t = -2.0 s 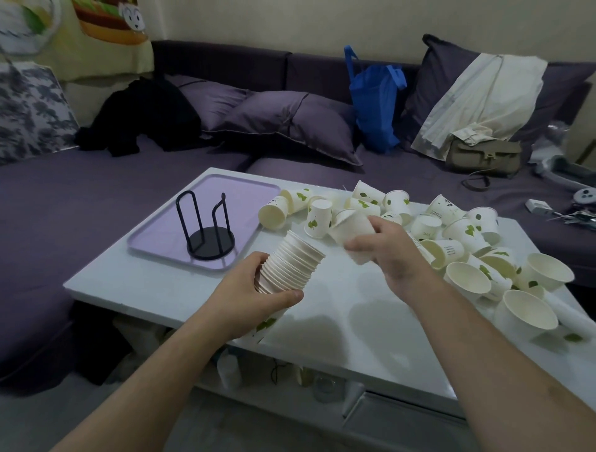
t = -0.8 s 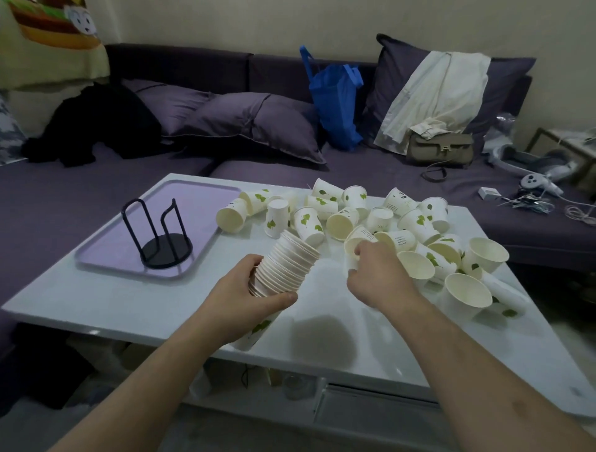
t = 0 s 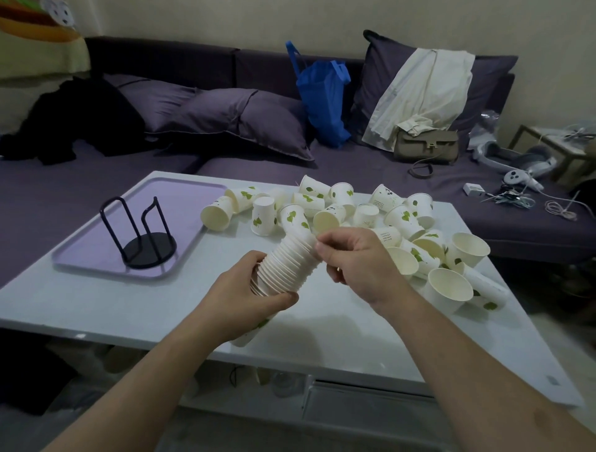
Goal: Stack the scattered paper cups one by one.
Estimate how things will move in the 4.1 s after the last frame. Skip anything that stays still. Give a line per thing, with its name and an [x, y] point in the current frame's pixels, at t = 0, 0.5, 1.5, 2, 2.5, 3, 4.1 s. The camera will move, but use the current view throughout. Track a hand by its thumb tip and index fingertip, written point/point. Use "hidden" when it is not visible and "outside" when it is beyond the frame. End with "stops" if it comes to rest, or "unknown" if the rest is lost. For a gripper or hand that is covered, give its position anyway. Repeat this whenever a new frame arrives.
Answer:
stack of nested paper cups: [278, 278] [290, 282] [284, 285] stops
white paper cup: [400, 266] [388, 257] [309, 252] hidden hidden hidden hidden
white paper cup: [446, 292] [446, 292] [446, 292] [436, 301] [424, 288] [342, 243] hidden
paper cup with green leaf print: [421, 260] [421, 260] [421, 260] [421, 260] [421, 260] hidden [391, 283]
left hand: [296, 297]/[277, 264] [306, 300]/[288, 266] [302, 306]/[282, 270] stops
right hand: [319, 246]/[316, 255] [386, 269]/[387, 258] [330, 257]/[319, 261] [422, 270]/[440, 251] [431, 267]/[434, 259] [360, 234]/[361, 220] [397, 290]/[395, 268]

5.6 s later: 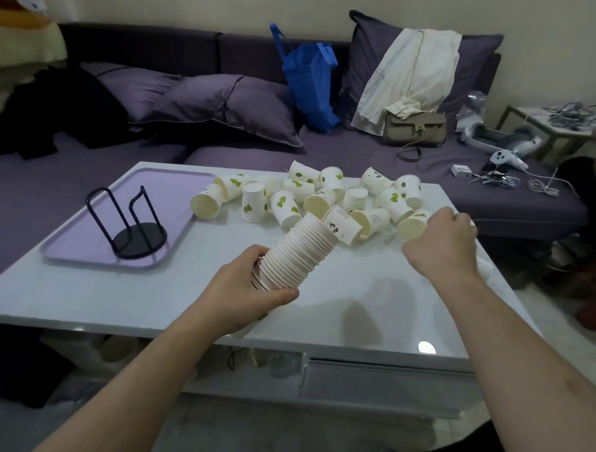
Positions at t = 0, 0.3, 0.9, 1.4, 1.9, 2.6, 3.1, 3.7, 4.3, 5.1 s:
stack of nested paper cups: [284, 267] [291, 269] [290, 270] [289, 272] [280, 263] [266, 254] [261, 255] [258, 255] [261, 251] [260, 259]
paper cup with green leaf print: [481, 266] [460, 259] [425, 247] [358, 225] hidden hidden hidden hidden hidden hidden
paper cup with panda print: [342, 225] [342, 225] [342, 225] [342, 225] [342, 225] [318, 235] [341, 193] [284, 214] hidden hidden
paper cup with text and leaf print: [371, 222] [371, 222] [371, 222] [371, 222] [371, 222] [371, 222] [371, 222] [371, 222] [363, 221] [341, 202]
left hand: [297, 292]/[279, 258] [303, 295]/[286, 261] [303, 298]/[285, 260] [299, 301]/[281, 263] [292, 292]/[275, 258] [280, 273]/[262, 246] [273, 279]/[255, 250] [272, 278]/[255, 251] [274, 274]/[256, 248] [269, 285]/[253, 251]
right hand: [414, 247]/[437, 226] [434, 270]/[460, 244] [417, 260]/[432, 237] [361, 210]/[357, 204] [344, 221]/[342, 214] [315, 249]/[319, 219] [323, 195]/[346, 181] [291, 205]/[276, 221] [347, 250]/[358, 237] [351, 182]/[344, 192]

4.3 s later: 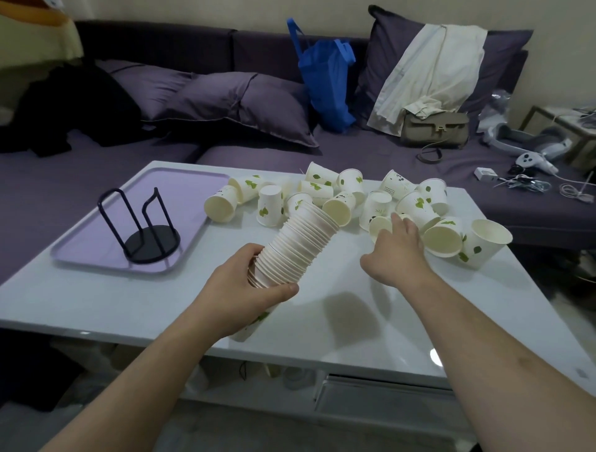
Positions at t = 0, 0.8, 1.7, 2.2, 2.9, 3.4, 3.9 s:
stack of nested paper cups: [282, 261] [281, 270] [267, 256] [243, 241] [243, 250] [239, 250] [230, 235]
paper cup with text and leaf print: [388, 228] [369, 209] [301, 210] hidden hidden hidden hidden
paper cup with green leaf print: [298, 204] [298, 204] [301, 208] [303, 210] [328, 186] [289, 199] [262, 188]
left hand: [296, 288]/[277, 258] [291, 300]/[273, 261] [282, 284]/[260, 252] [256, 266]/[238, 241] [251, 282]/[235, 248] [248, 286]/[233, 248] [240, 268]/[223, 239]
right hand: [371, 260]/[382, 245] [383, 188]/[374, 198] [326, 205]/[311, 204] [295, 218]/[326, 212] [311, 204]/[309, 196] [296, 183]/[300, 169] [293, 181]/[275, 177]

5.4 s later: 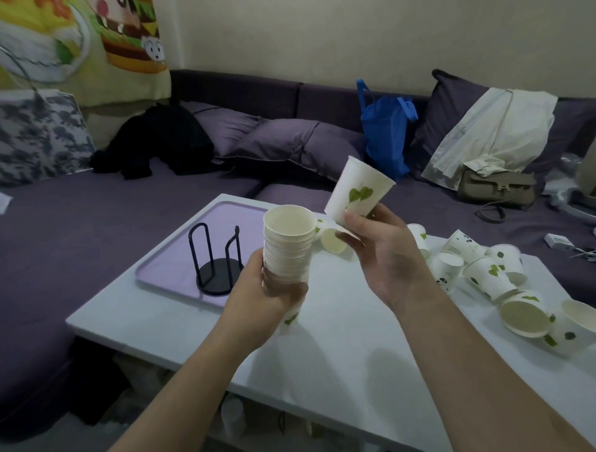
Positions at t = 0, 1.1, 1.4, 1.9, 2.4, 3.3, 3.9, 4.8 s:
stack of nested paper cups: [287, 264] [269, 248] [265, 245] [268, 246] [272, 250] [269, 239] [270, 240] [285, 259]
paper cup with small text print: hidden hidden hidden [326, 233] [306, 162] hidden hidden hidden
paper cup with green leaf print: [319, 226] [319, 226] [319, 226] [319, 226] [319, 226] [304, 232] [312, 222] [294, 195]
left hand: [305, 287]/[287, 252] [285, 266]/[266, 237] [280, 265]/[264, 237] [282, 268]/[267, 238] [283, 272]/[273, 245] [285, 258]/[267, 232] [285, 260]/[270, 238] [297, 277]/[284, 246]
right hand: [344, 218]/[342, 203] [316, 279]/[299, 251] [281, 273]/[288, 249] [316, 233]/[332, 227] [298, 164]/[324, 135] [308, 254]/[300, 228] [307, 238]/[317, 211] [287, 216]/[305, 167]

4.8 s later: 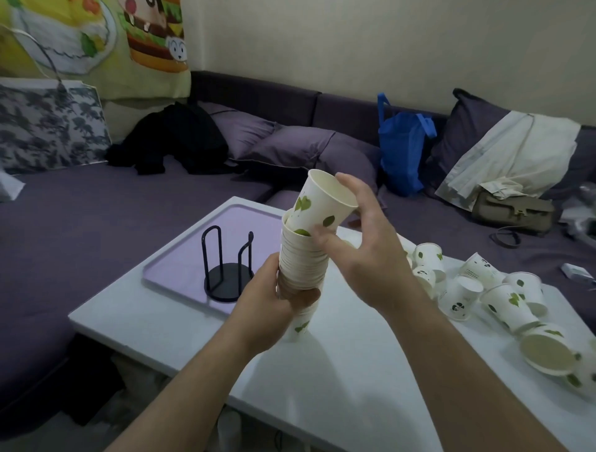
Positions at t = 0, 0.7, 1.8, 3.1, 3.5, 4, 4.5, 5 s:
stack of nested paper cups: [302, 271] [303, 257] [303, 254] [318, 260] [319, 262] [319, 262] [324, 265] [324, 267]
paper cup with panda and bamboo print: [424, 281] [424, 281] [424, 281] hidden [418, 284] [418, 264] [399, 170] [353, 200]
paper cup with green leaf print: [391, 262] [391, 262] [391, 262] [391, 262] [391, 262] [391, 262] [391, 262] [398, 279]
left hand: [313, 291]/[302, 258] [314, 284]/[301, 257] [317, 283]/[303, 259] [330, 291]/[316, 262] [331, 293]/[319, 265] [333, 291]/[319, 261] [332, 296]/[324, 267] [335, 297]/[323, 260]
right hand: [313, 229]/[333, 178] [335, 226]/[334, 190] [343, 244]/[359, 236] [376, 244]/[379, 231] [410, 321]/[417, 299] [400, 274]/[422, 262] [410, 173]/[428, 146] [348, 218]/[364, 169]

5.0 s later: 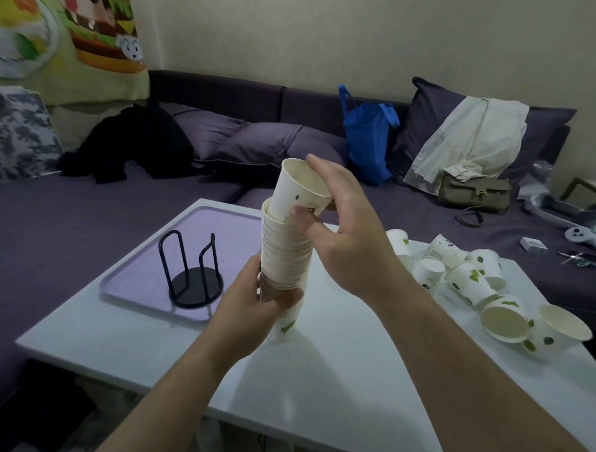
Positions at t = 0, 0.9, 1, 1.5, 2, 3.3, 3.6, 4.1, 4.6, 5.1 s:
stack of nested paper cups: [284, 263] [290, 259] [290, 259] [292, 259] [292, 263] [293, 231] [293, 232] [300, 246] [311, 261] [310, 260]
paper cup with green leaf print: [366, 271] [379, 298] [376, 302] [358, 217] [316, 180] hidden hidden hidden hidden hidden
paper cup with green leaf print: [365, 232] [365, 232] [365, 232] hidden hidden hidden [354, 240] [353, 269] [390, 151] [360, 146]
left hand: [296, 292]/[283, 256] [302, 293]/[287, 254] [303, 292]/[287, 254] [303, 291]/[290, 254] [303, 295]/[293, 262] [300, 267]/[289, 238] [302, 266]/[290, 238] [311, 282]/[296, 249] [317, 301]/[312, 264] [320, 301]/[312, 264]
right hand: [297, 211]/[310, 160] [383, 293]/[358, 265] [384, 310]/[359, 279] [346, 218]/[366, 186] [314, 192]/[335, 152] [352, 251]/[365, 215] [356, 252]/[358, 233] [349, 273]/[358, 249] [387, 153]/[421, 121] [362, 158]/[392, 125]

